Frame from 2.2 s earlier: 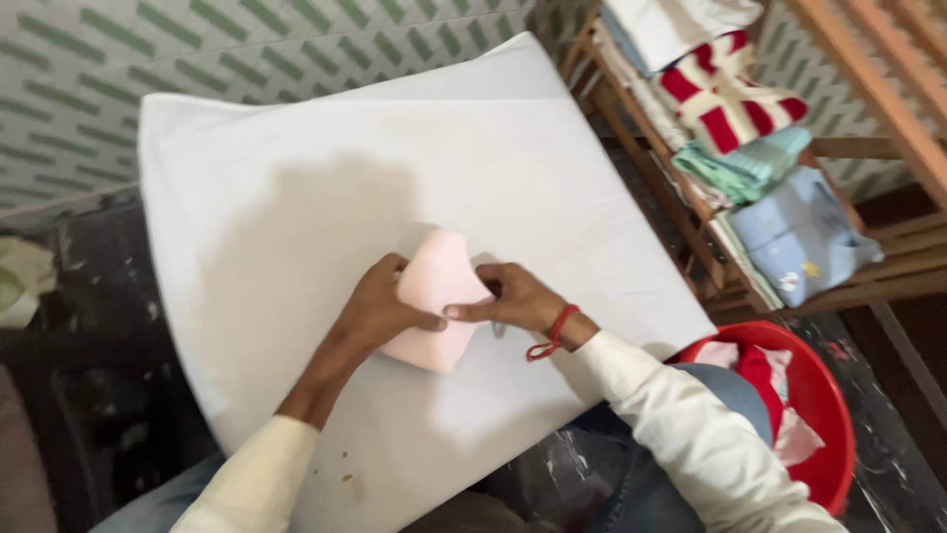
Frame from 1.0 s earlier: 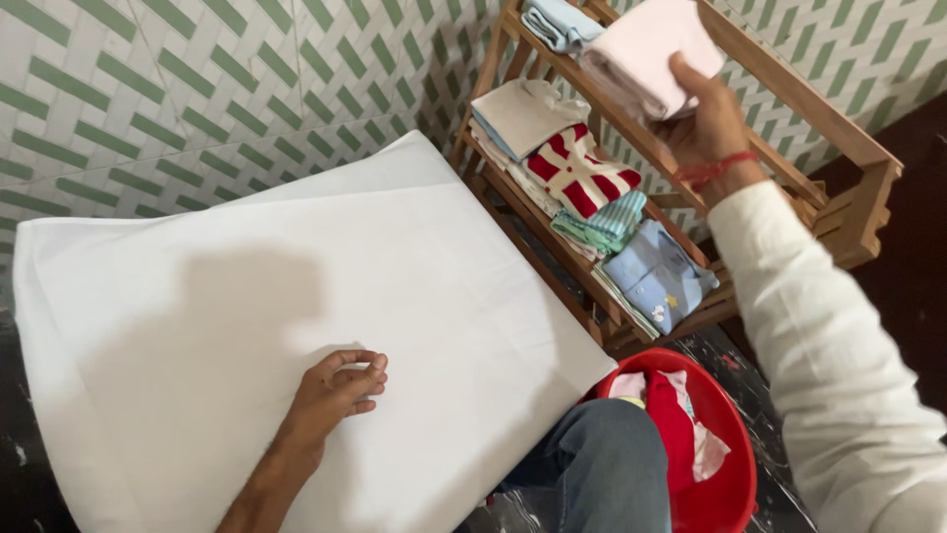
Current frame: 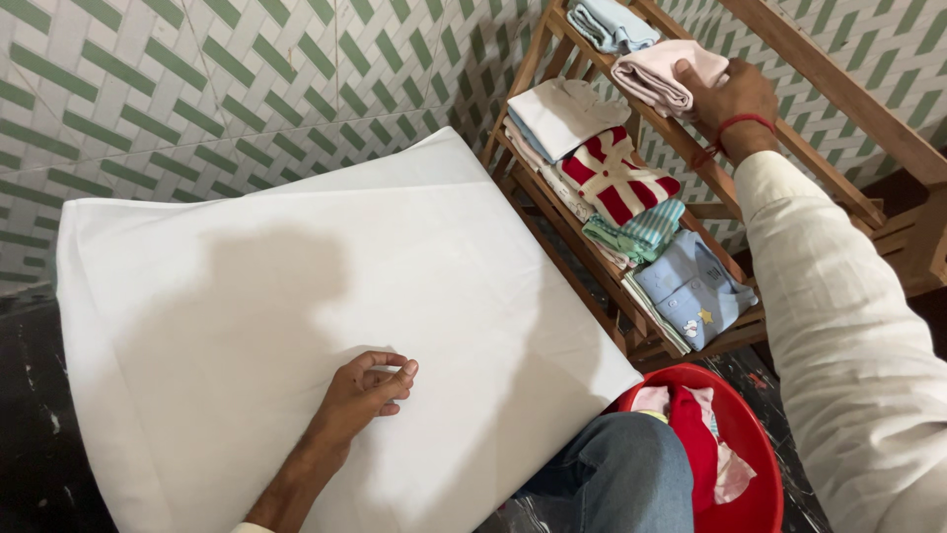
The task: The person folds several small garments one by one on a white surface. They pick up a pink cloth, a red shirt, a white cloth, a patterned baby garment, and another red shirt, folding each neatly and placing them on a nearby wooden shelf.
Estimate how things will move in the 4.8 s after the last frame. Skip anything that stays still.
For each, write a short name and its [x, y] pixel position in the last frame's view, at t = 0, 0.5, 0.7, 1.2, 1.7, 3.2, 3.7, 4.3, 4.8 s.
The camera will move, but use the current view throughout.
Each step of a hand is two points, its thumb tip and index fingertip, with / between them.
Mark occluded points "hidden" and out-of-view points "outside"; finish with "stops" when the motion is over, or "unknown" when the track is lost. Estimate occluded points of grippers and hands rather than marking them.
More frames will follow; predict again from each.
pale pink folded cloth: [666, 77] [672, 95] [672, 95] [672, 95] [672, 95] [672, 95] [672, 95] [672, 95] hidden
red baby pants: [692, 440] [692, 440] [692, 440] [692, 440] [705, 456] [403, 400] [379, 437] [389, 428] [394, 436]
left hand: [414, 366]/[403, 367] [415, 378]/[405, 381] [418, 392]/[406, 401] [419, 430]/[395, 456] [415, 423]/[397, 454] [368, 397]/[363, 373] [354, 375]/[356, 430] [351, 397]/[338, 372] [370, 417]/[347, 385]
right hand: [686, 69]/[716, 78] [716, 130]/[718, 114] [673, 288]/[677, 273] [646, 471]/[662, 457] [646, 475]/[654, 468] [471, 347]/[460, 317] [406, 429]/[404, 376] [444, 368]/[437, 351] [446, 371]/[446, 354]

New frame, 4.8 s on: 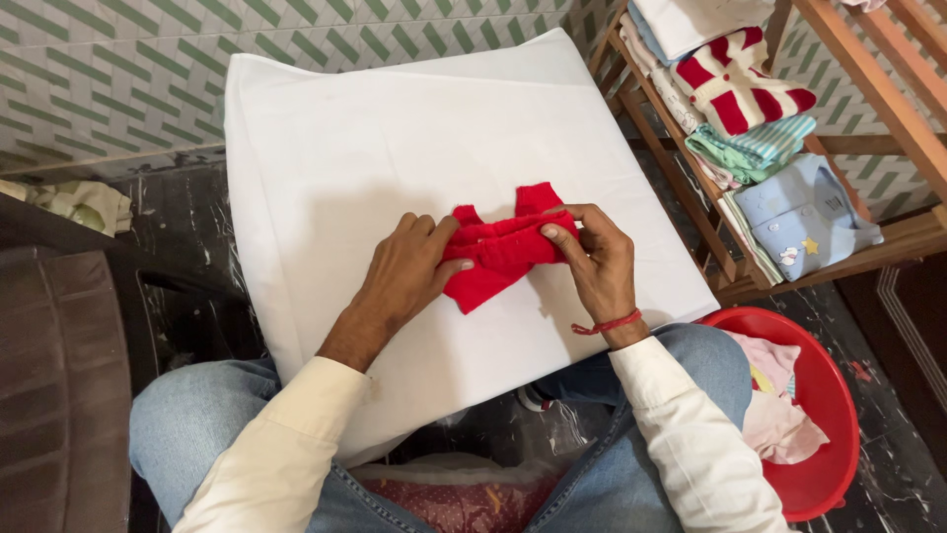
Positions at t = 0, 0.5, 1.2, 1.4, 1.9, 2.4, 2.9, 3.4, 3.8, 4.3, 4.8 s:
red baby pants: [500, 249] [499, 250] [591, 185] [684, 140] [569, 219] [509, 247] [480, 249] [484, 240] [496, 239] [488, 238] [503, 243]
left hand: [468, 266]/[452, 235] [466, 255]/[459, 239] [583, 131]/[572, 128] [701, 64]/[716, 48] [455, 207]/[478, 191] [400, 242]/[422, 230] [490, 268]/[446, 203] [494, 265]/[447, 199] [497, 269]/[448, 202] [493, 260]/[458, 205] [495, 267]/[458, 210]
right hand: [545, 228]/[546, 216] [548, 226]/[548, 217] [702, 156]/[705, 148] [798, 146]/[814, 135] [525, 270]/[538, 252] [458, 329]/[466, 305] [475, 236]/[484, 185] [462, 240]/[458, 186] [501, 192]/[509, 149] [468, 242]/[472, 187] [516, 195]/[535, 149]

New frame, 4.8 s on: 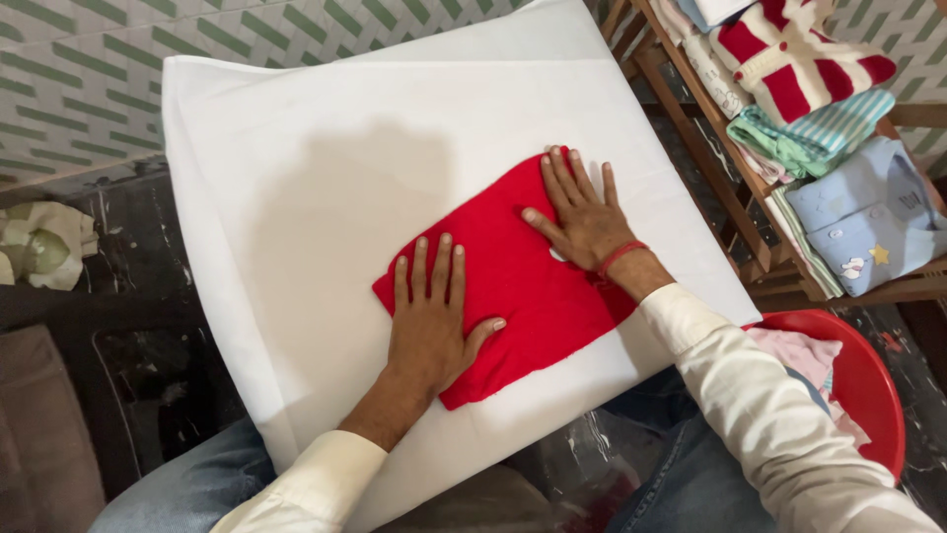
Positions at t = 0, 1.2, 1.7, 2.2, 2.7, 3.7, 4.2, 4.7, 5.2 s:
red baby pants: [511, 281] [498, 275] [500, 283] [494, 288] [489, 259] [475, 231] stops
left hand: [504, 318]/[455, 247] [513, 362]/[492, 288] [524, 381]/[498, 297] [451, 398]/[450, 390] [430, 321]/[422, 306] [389, 246]/[398, 237] [393, 254]/[401, 239] [432, 234]/[399, 207] [463, 280]/[430, 228]
right hand: [525, 218]/[546, 156] [508, 337]/[534, 270] [600, 274]/[642, 234] [644, 323]/[634, 300] [622, 221]/[624, 216] [537, 182]/[539, 159] [531, 199]/[531, 156] [530, 193]/[534, 151] [460, 258]/[454, 199]

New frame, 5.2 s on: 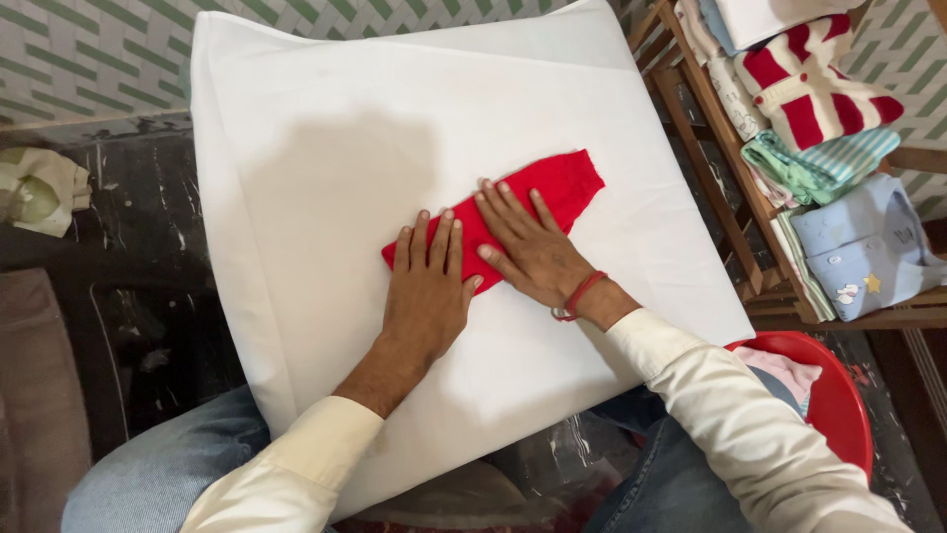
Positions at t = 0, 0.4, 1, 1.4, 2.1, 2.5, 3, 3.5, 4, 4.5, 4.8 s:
red baby pants: [496, 225] [502, 227] [498, 223] [481, 232] [495, 233] [495, 230] [485, 239] [478, 240] [475, 242] [468, 252] [469, 252]
left hand: [479, 276]/[453, 221] [476, 279]/[453, 224] [486, 276]/[461, 238] [486, 274]/[464, 240] [481, 282]/[482, 242] [480, 284]/[482, 243] [485, 284]/[478, 241] [484, 285]/[466, 240] [483, 268]/[465, 234] [435, 255]/[408, 248] [442, 250]/[410, 258]
right hand: [481, 254]/[481, 195] [541, 194]/[546, 148] [560, 188]/[583, 177] [513, 217]/[527, 190] [546, 214]/[559, 196] [540, 218]/[557, 200] [533, 234]/[530, 199] [522, 254]/[509, 222] [498, 253]/[491, 229] [503, 257]/[477, 229] [500, 255]/[492, 239]

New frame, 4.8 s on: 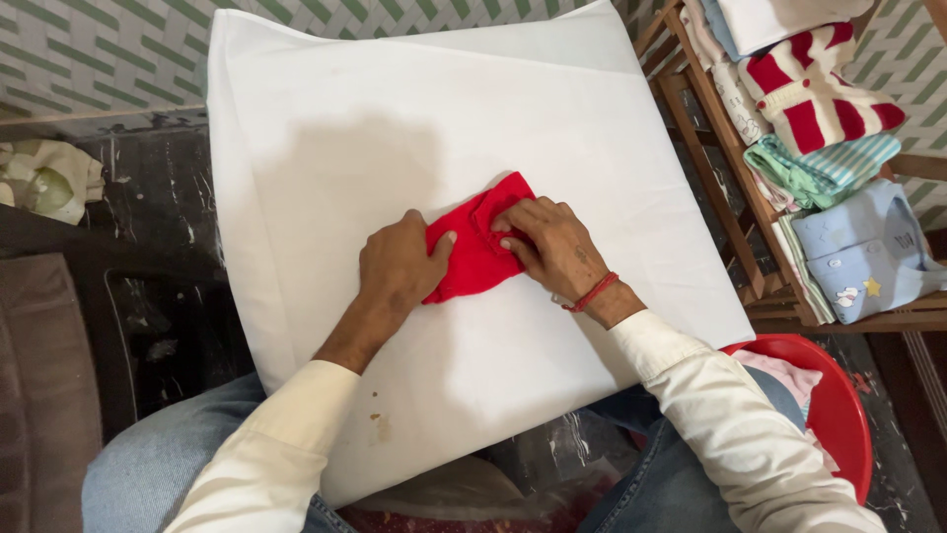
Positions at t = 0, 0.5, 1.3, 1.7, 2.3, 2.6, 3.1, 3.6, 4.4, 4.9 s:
red baby pants: [476, 241] [507, 233] [510, 229] [492, 213] [490, 223] [501, 230] [502, 221] [650, 148] outside outside
left hand: [450, 239]/[418, 246] [461, 179]/[479, 213] [494, 227]/[491, 230] [474, 218]/[457, 215] [497, 251]/[478, 195] [495, 256]/[475, 201] [502, 257]/[481, 197] [514, 230]/[478, 181] [520, 259]/[489, 224] [521, 261]/[488, 226]
right hand: [507, 243]/[499, 228] [536, 195]/[507, 210] [512, 240]/[522, 213] [507, 256]/[496, 227] [494, 239]/[508, 184] [503, 234]/[559, 179] [505, 246]/[535, 206] [679, 144]/[666, 130] outside outside

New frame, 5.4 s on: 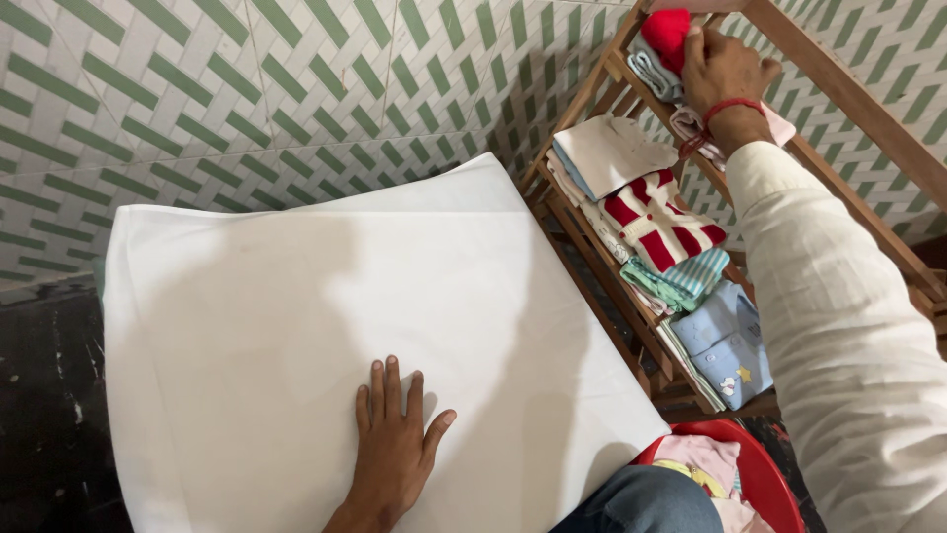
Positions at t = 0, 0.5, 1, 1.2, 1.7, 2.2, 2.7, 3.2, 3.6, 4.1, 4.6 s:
red baby pants: [670, 34] [720, 93] [720, 93] [720, 93] [720, 93] [720, 93] [720, 93] [720, 93] hidden hidden hidden
left hand: [449, 413]/[413, 376] [443, 417]/[414, 372] [432, 449]/[413, 395] [430, 451]/[415, 397] [439, 458]/[422, 404] outside/[609, 526] outside outside outside outside outside
right hand: [698, 27]/[698, 36] [674, 270]/[681, 244] [687, 516]/[704, 500] [657, 529]/[687, 515] outside outside/[839, 513] outside outside outside [579, 524]/[574, 513] [668, 493]/[641, 464]

